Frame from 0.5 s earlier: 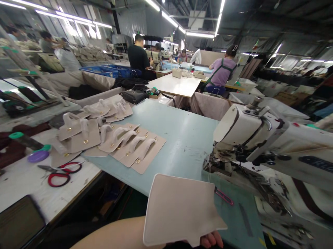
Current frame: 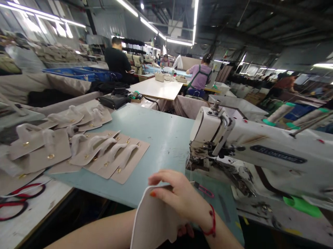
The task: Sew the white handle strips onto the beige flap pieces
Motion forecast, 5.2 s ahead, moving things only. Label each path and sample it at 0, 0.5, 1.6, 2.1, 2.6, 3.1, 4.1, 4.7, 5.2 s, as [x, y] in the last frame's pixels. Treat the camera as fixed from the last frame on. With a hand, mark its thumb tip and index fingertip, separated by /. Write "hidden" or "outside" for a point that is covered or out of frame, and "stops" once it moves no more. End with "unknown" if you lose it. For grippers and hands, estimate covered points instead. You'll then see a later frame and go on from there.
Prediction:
beige flap with white handle: [155, 221] [165, 185] [173, 188] [204, 201] [197, 194] [183, 186] [179, 178] [170, 189] [175, 189]
purple thread snips: [204, 190] [204, 190] [205, 188] [232, 243] [217, 228] [206, 187] [196, 175] [198, 187] [191, 187]
right hand: [154, 188]/[149, 180] [185, 172]/[181, 175] [209, 189]/[203, 190] [222, 233]/[213, 217] [205, 224]/[205, 214] [203, 190]/[198, 182] [192, 176]/[188, 170] [192, 184]/[190, 179] [183, 179]/[181, 183]

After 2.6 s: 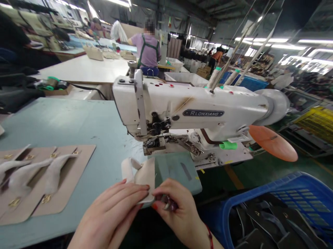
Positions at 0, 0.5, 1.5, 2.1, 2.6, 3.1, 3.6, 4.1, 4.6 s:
beige flap with white handle: [143, 180] [120, 182] [114, 175] [117, 188] [115, 189] [117, 184] [116, 180] [109, 184] [110, 185]
purple thread snips: [166, 201] [150, 169] [138, 161] [155, 168] [138, 175] [144, 157] [145, 158] [134, 162] [126, 170]
left hand: [139, 210]/[148, 195] [116, 180]/[126, 174] [112, 172]/[122, 167] unknown
right hand: [153, 205]/[152, 196] [142, 176]/[141, 168] [128, 166]/[127, 160] [146, 169]/[145, 165] [120, 174]/[123, 177] [134, 157]/[137, 153] [140, 157]/[139, 158] [123, 165]/[124, 161] [110, 182]/[112, 174]

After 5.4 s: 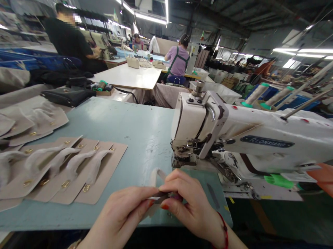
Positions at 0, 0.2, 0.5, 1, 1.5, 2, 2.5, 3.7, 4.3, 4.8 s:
beige flap with white handle: [156, 199] [156, 199] [157, 199] [157, 199] [157, 198] [158, 199] [158, 199] [162, 198] [166, 198] [167, 197]
purple thread snips: [170, 195] [170, 196] [171, 195] [171, 195] [174, 189] [173, 195] [172, 197] [176, 196] [180, 197] [181, 196]
left hand: [151, 200]/[161, 194] [152, 201]/[162, 195] [151, 200]/[162, 194] [152, 200]/[162, 194] [151, 201]/[163, 195] [152, 203]/[164, 193] [154, 203]/[165, 195] [158, 204]/[169, 198] [160, 205]/[170, 200] [163, 202]/[172, 198]
right hand: [162, 208]/[158, 194] [162, 207]/[158, 195] [163, 208]/[159, 194] [162, 208]/[159, 194] [167, 199]/[165, 190] [163, 208]/[163, 194] [164, 207]/[163, 196] [166, 203]/[168, 197] [172, 201]/[178, 201] [173, 204]/[177, 199]

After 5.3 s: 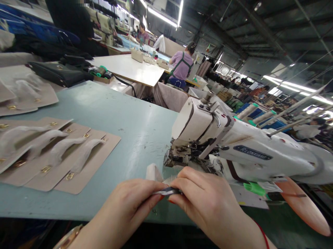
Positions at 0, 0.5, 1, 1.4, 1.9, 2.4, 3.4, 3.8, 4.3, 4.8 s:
beige flap with white handle: [163, 190] [164, 191] [165, 190] [167, 190] [154, 188] [156, 187] [160, 187] [160, 187] [160, 187] [157, 187]
purple thread snips: [176, 191] [176, 191] [177, 192] [187, 189] [186, 178] [177, 181] [176, 185] [176, 184] [177, 186] [188, 177]
left hand: [160, 195]/[171, 191] [161, 196]/[171, 192] [161, 196]/[171, 193] [161, 197]/[171, 193] [156, 181]/[161, 181] [152, 188]/[162, 184] [153, 191]/[164, 187] [154, 191]/[164, 189] [155, 192]/[165, 188] [152, 188]/[163, 187]
right hand: [169, 195]/[173, 192] [171, 195]/[175, 194] [172, 195]/[178, 196] [177, 189]/[178, 190] [180, 180]/[177, 177] [167, 184]/[167, 180] [165, 190]/[166, 187] [166, 191]/[166, 187] [165, 191]/[167, 188] [177, 179]/[175, 173]

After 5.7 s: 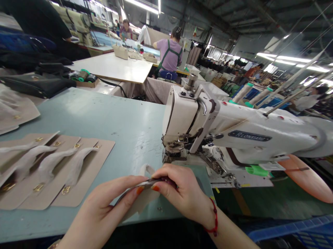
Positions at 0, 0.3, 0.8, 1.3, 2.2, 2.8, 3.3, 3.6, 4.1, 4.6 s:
beige flap with white handle: [143, 197] [143, 196] [143, 196] [143, 196] [148, 192] [171, 211] [187, 223] [188, 229] [166, 220] hidden
purple thread snips: [166, 181] [165, 180] [167, 179] [165, 181] [177, 181] [207, 224] outside outside outside [198, 232]
right hand: [153, 186]/[151, 182] [153, 186]/[150, 183] [155, 184]/[152, 180] [154, 186]/[150, 184] [162, 187]/[164, 174] unknown

